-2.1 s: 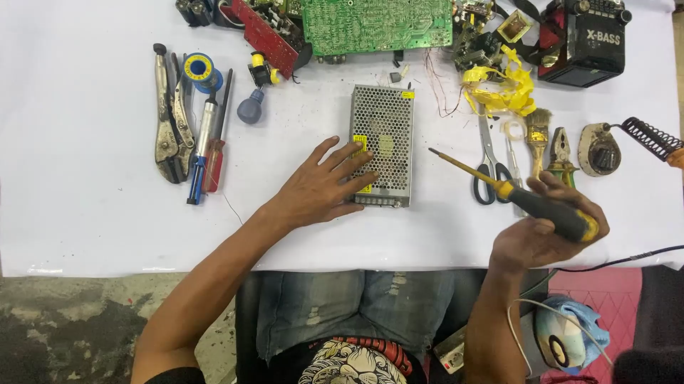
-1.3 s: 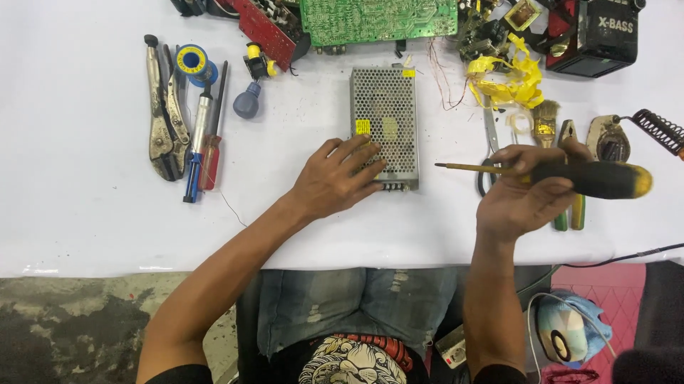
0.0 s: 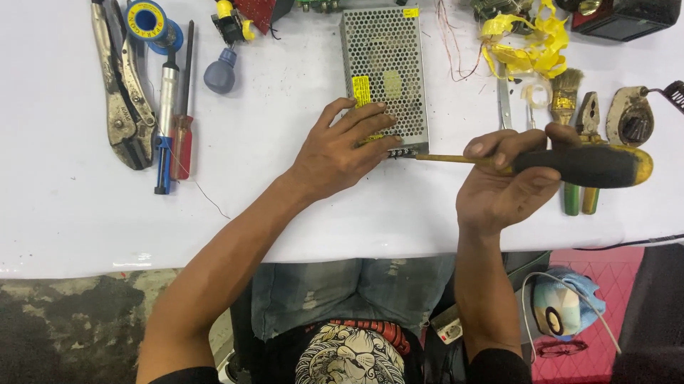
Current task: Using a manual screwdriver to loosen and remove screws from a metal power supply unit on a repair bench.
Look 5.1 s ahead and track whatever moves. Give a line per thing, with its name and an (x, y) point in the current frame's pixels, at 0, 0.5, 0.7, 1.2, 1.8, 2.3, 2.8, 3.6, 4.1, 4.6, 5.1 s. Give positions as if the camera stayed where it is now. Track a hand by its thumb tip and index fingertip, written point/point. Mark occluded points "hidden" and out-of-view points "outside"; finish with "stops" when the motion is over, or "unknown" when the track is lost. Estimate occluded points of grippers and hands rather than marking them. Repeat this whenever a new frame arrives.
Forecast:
black and yellow screwdriver: (540, 164) (536, 154) (541, 151) (521, 136) (527, 143) (513, 134) (497, 119) (498, 127) (504, 134) (495, 141) (518, 133)
left hand: (391, 145)/(397, 140) (391, 145)/(398, 139) (391, 145)/(399, 139) (392, 146)/(398, 137) (391, 148)/(398, 139) (394, 140)/(394, 143) (393, 154)/(413, 138) (395, 150)/(410, 137) (391, 155)/(410, 137) (393, 156)/(414, 139) (396, 155)/(412, 114)
right hand: (552, 173)/(550, 129) (545, 160)/(547, 119) (553, 156)/(555, 114) (510, 144)/(515, 98) (518, 151)/(528, 107) (490, 124)/(615, 114) (532, 125)/(583, 80) (566, 164)/(596, 63) (541, 168)/(596, 68) (533, 168)/(600, 90) (573, 147)/(641, 71)

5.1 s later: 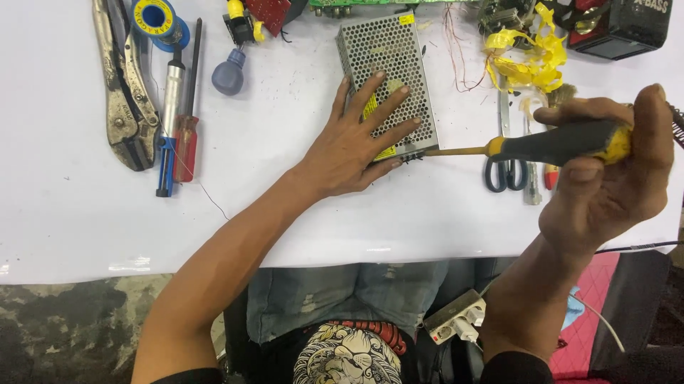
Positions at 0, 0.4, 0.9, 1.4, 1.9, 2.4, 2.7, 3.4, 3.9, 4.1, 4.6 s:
black and yellow screwdriver: (534, 146) (527, 150) (527, 140) (524, 153) (548, 166) (527, 165) (519, 169) (513, 166) (504, 171) (503, 175) (499, 160)
right hand: (587, 162)/(657, 94) (548, 164)/(609, 121) (565, 144)/(616, 102) (535, 160)/(617, 115) (580, 175)/(680, 141) (547, 185)/(630, 153) (538, 193)/(610, 164) (556, 193)/(582, 147) (592, 177)/(564, 163) (603, 179)/(561, 172) (587, 163)/(563, 135)

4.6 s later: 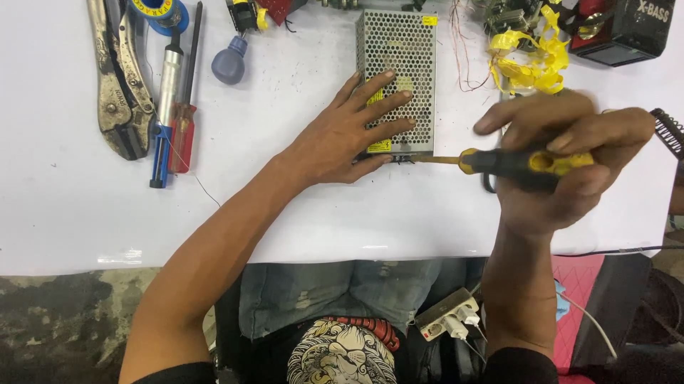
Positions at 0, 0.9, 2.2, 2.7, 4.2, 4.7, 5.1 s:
black and yellow screwdriver: (506, 164) (509, 167) (509, 167) (519, 163) (485, 158) (482, 150) (492, 156)
right hand: (596, 171)/(570, 142) (638, 169)/(561, 182) (517, 189)/(610, 134) (547, 168)/(642, 128) (584, 182)/(555, 135) (562, 176)/(567, 122) (557, 171)/(563, 136)

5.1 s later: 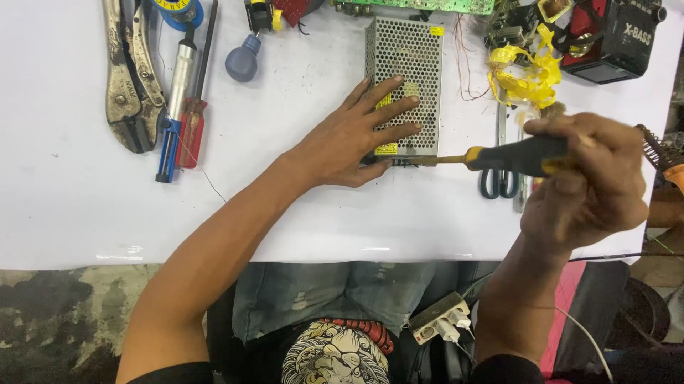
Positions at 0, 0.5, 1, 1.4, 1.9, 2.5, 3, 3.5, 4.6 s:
black and yellow screwdriver: (504, 158) (503, 167) (511, 163) (509, 163) (509, 167) (524, 172) (509, 169) (492, 176) (500, 165)
right hand: (567, 172)/(572, 140) (599, 199)/(554, 142) (566, 187)/(599, 121) (568, 186)/(584, 143) (575, 196)/(587, 139) (571, 198)/(639, 155) (543, 189)/(607, 153) (594, 187)/(543, 176) (554, 199)/(624, 133)

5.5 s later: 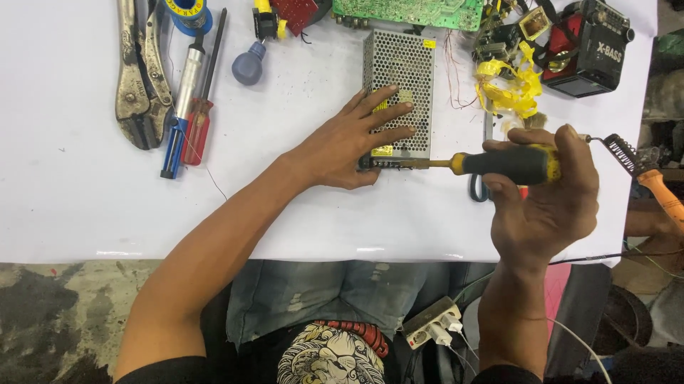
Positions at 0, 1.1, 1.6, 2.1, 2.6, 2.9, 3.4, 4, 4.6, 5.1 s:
black and yellow screwdriver: (484, 163) (488, 172) (489, 169) (490, 170) (492, 168) (490, 168) (470, 167) (464, 164) (475, 136) (472, 159)
right hand: (493, 175)/(567, 136) (497, 183)/(573, 158) (496, 180)/(573, 160) (502, 178)/(578, 159) (504, 177)/(577, 156) (503, 176)/(577, 156) (488, 177)/(525, 146) (543, 153)/(500, 163) (547, 140)/(530, 117) (521, 192)/(517, 132)

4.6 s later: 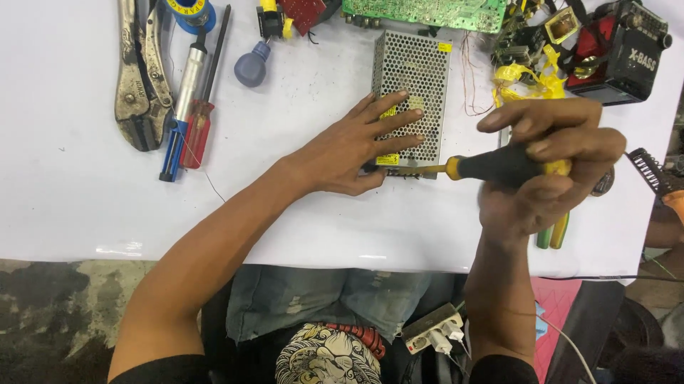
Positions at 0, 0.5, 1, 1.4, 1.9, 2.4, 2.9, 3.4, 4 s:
black and yellow screwdriver: (483, 166) (479, 189) (476, 195) (482, 192) (493, 190) (499, 198) (482, 188) (474, 188) (474, 189)
right hand: (563, 183)/(546, 148) (530, 234)/(531, 161) (505, 218)/(562, 158) (497, 209)/(556, 161) (505, 196)/(602, 159) (517, 215)/(598, 183) (469, 195)/(550, 162) (500, 196)/(536, 146) (472, 203)/(543, 158)

